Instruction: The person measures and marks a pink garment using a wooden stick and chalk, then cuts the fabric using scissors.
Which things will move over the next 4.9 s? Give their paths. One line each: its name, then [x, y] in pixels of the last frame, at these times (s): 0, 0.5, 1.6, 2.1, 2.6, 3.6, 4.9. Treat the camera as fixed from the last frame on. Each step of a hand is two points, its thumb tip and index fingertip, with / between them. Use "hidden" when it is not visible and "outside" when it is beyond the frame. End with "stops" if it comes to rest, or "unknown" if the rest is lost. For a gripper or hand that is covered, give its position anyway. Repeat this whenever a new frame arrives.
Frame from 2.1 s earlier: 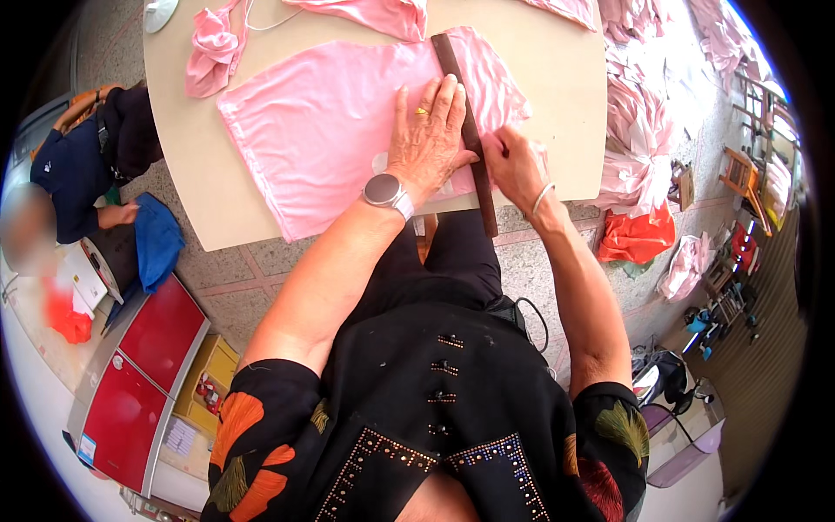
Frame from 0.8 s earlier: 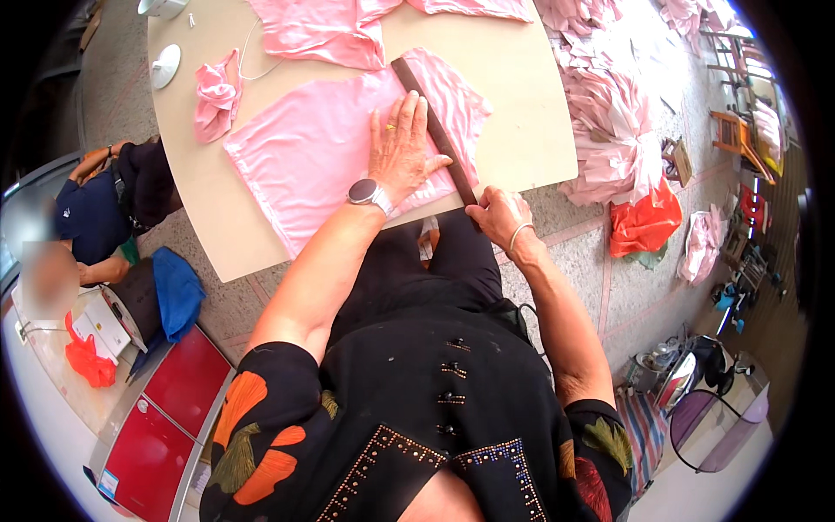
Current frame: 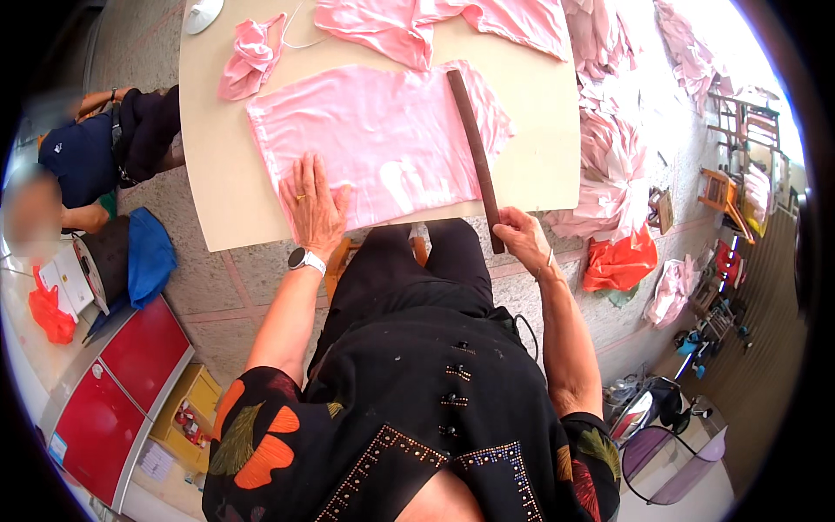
dark wooden measuring stick: [479, 159] [544, 156] [525, 108] [518, 108] [515, 103] [516, 102] [418, 130]
left hand: [347, 186]/[317, 155] [301, 213]/[269, 201] [294, 229]/[284, 231] [296, 229]/[286, 230] [297, 227]/[287, 228] [297, 232]/[287, 235] [342, 147]/[347, 148]
right hand: [497, 227]/[491, 222] [554, 226]/[549, 217] [572, 160]/[564, 152] [563, 159]/[564, 153] [561, 159]/[561, 141] [552, 150]/[555, 135] [501, 125]/[493, 111]

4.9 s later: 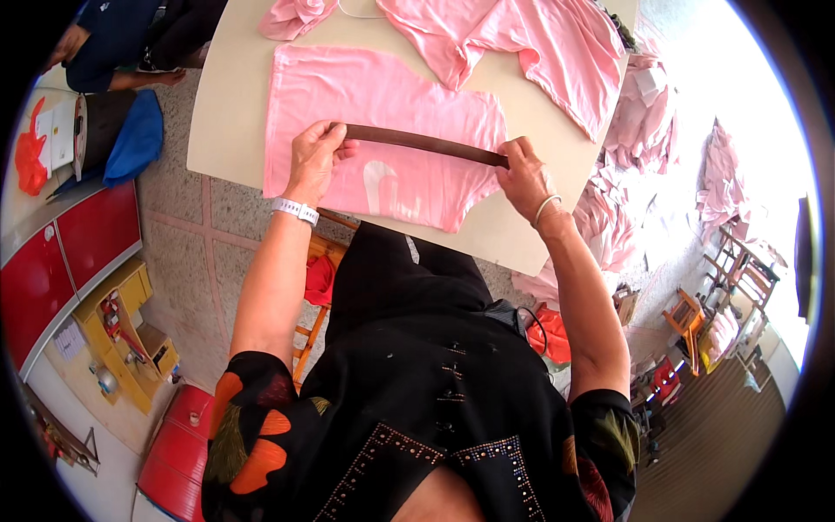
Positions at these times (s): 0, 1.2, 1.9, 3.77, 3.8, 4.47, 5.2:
dark wooden measuring stick: [420, 141] [407, 134] [408, 129] [409, 126] [409, 125] [412, 119] [411, 114]
left hand: [344, 125]/[348, 127] [316, 117]/[323, 120] [323, 109]/[321, 109] [324, 112]/[316, 110] [322, 114]/[315, 112] [306, 308]/[307, 305] [323, 303]/[325, 301]
right hand: [501, 170]/[500, 154] [499, 166]/[502, 152] [500, 165]/[502, 150] [507, 166]/[512, 151] [507, 165]/[512, 150] [519, 155]/[523, 142] [530, 165]/[547, 153]

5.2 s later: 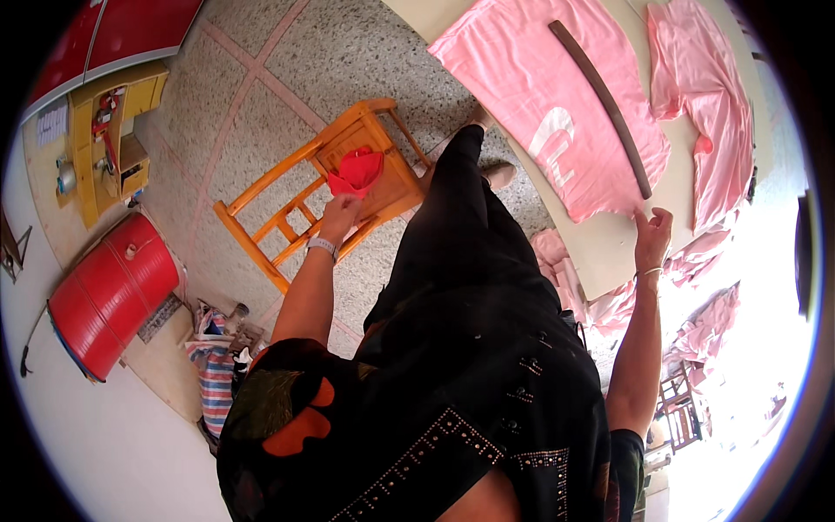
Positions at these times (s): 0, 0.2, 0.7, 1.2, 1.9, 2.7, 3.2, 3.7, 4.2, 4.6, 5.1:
pink tailor's chalk: [639, 211] [639, 213] [655, 241] [645, 230] hidden hidden [637, 215] [629, 227] [622, 172] [609, 116] [576, 37]
left hand: [360, 200]/[360, 199] [368, 217]/[368, 219] [402, 185]/[394, 179] [398, 191]/[395, 188] [540, 48]/[549, 26] [521, 44]/[533, 20] [525, 49]/[538, 23] [553, 85]/[566, 47] [565, 94]/[573, 55] [568, 100]/[570, 61] [569, 102]/[572, 58]
right hand: [637, 211]/[652, 212] [634, 214]/[646, 217] [647, 244]/[657, 244] [634, 235]/[651, 234] [622, 199]/[637, 187] [629, 201]/[641, 193] [631, 220]/[644, 212] [625, 233]/[638, 233] [627, 80]/[625, 77] [568, 39]/[562, 32] [589, 40]/[578, 30]

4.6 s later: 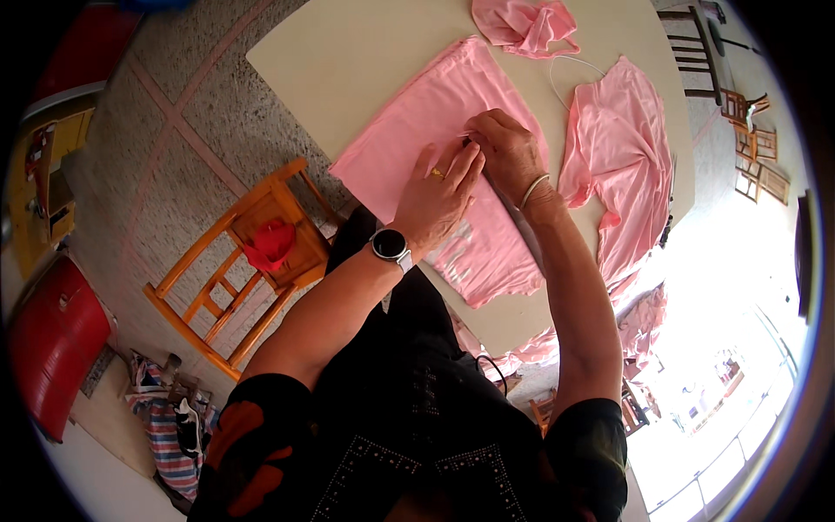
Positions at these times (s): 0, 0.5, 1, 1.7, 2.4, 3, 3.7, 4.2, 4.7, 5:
pink tailor's chalk: [511, 205] [486, 133] [452, 137] [419, 141] [391, 141] [430, 169] [473, 205] [380, 158] [407, 159] [424, 159]
left hand: [470, 197]/[477, 158] [471, 198]/[479, 155] [427, 196]/[434, 156] [408, 200]/[404, 161] [404, 202]/[397, 160] [400, 204]/[395, 158] [358, 175]/[368, 144] stops
right hand: [477, 138]/[472, 129] [500, 136]/[490, 126] [462, 135]/[459, 129] [422, 140]/[424, 133] [399, 137]/[409, 124] [409, 108]/[407, 108] [480, 198]/[477, 196] [386, 151]/[382, 166] [411, 156]/[406, 167] [423, 154]/[425, 170]

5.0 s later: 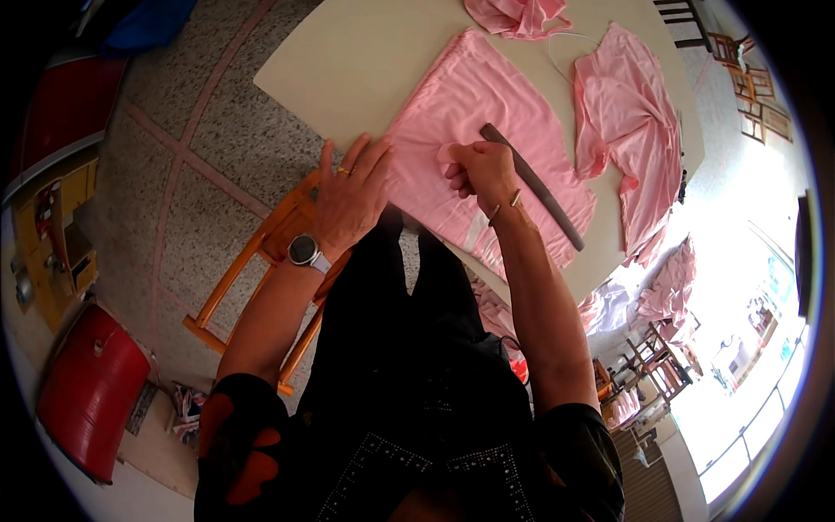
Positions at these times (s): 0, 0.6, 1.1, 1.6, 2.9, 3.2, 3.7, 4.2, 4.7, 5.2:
dark wooden measuring stick: [538, 185] [538, 185] [538, 185] [538, 185] [620, 194] [619, 189] [621, 191] [621, 193] [626, 202] [626, 202]
pink tailor's chalk: [446, 153] [469, 146] [478, 143] [603, 215] hidden hidden hidden hidden [621, 237] [622, 238]
left hand: [384, 181]/[390, 153] [385, 182]/[389, 151] [401, 181]/[407, 149] [384, 179]/[391, 151] [403, 290]/[406, 276] [399, 296]/[399, 282] [390, 308]/[390, 296] [389, 315]/[387, 304] [398, 310]/[396, 301] [370, 317]/[366, 311]
right hand: [445, 149]/[449, 164] [468, 144]/[471, 158] [483, 138]/[481, 151] [606, 208]/[603, 202] [598, 213]/[601, 216] [597, 212]/[608, 212] [595, 210]/[608, 201] [594, 212]/[606, 200] [602, 238]/[606, 232] [655, 211]/[654, 206]

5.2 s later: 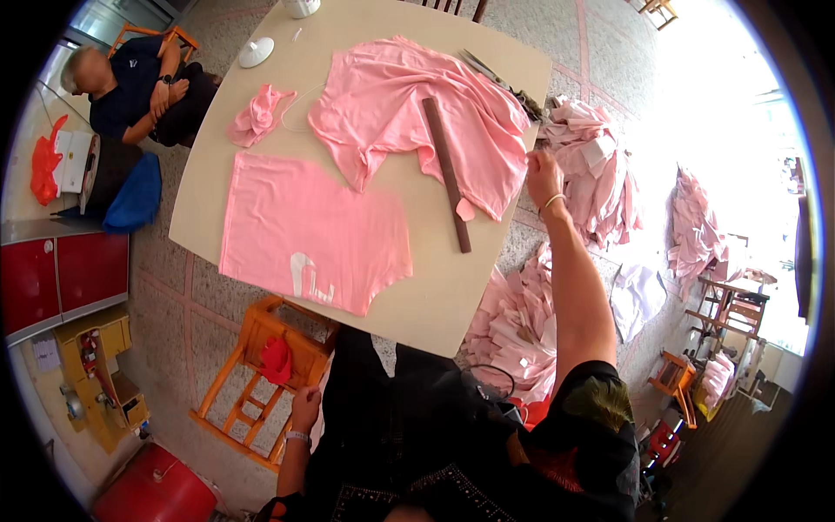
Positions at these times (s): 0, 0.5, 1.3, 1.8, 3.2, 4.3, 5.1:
large tailor's scissors: [506, 87] [504, 88] [568, 98] [361, 293] [334, 349] [357, 367] [368, 369]
left hand: [318, 392]/[317, 389] [320, 413]/[318, 411] [310, 345]/[312, 338] [309, 359]/[318, 350] [344, 349]/[352, 342] [324, 306]/[331, 299] [326, 312]/[339, 299]
right hand: [531, 158]/[528, 156] [538, 114]/[541, 102] [607, 145]/[600, 138] [430, 324]/[421, 317] [334, 381]/[358, 360] [355, 403]/[367, 388] [360, 406]/[375, 390]

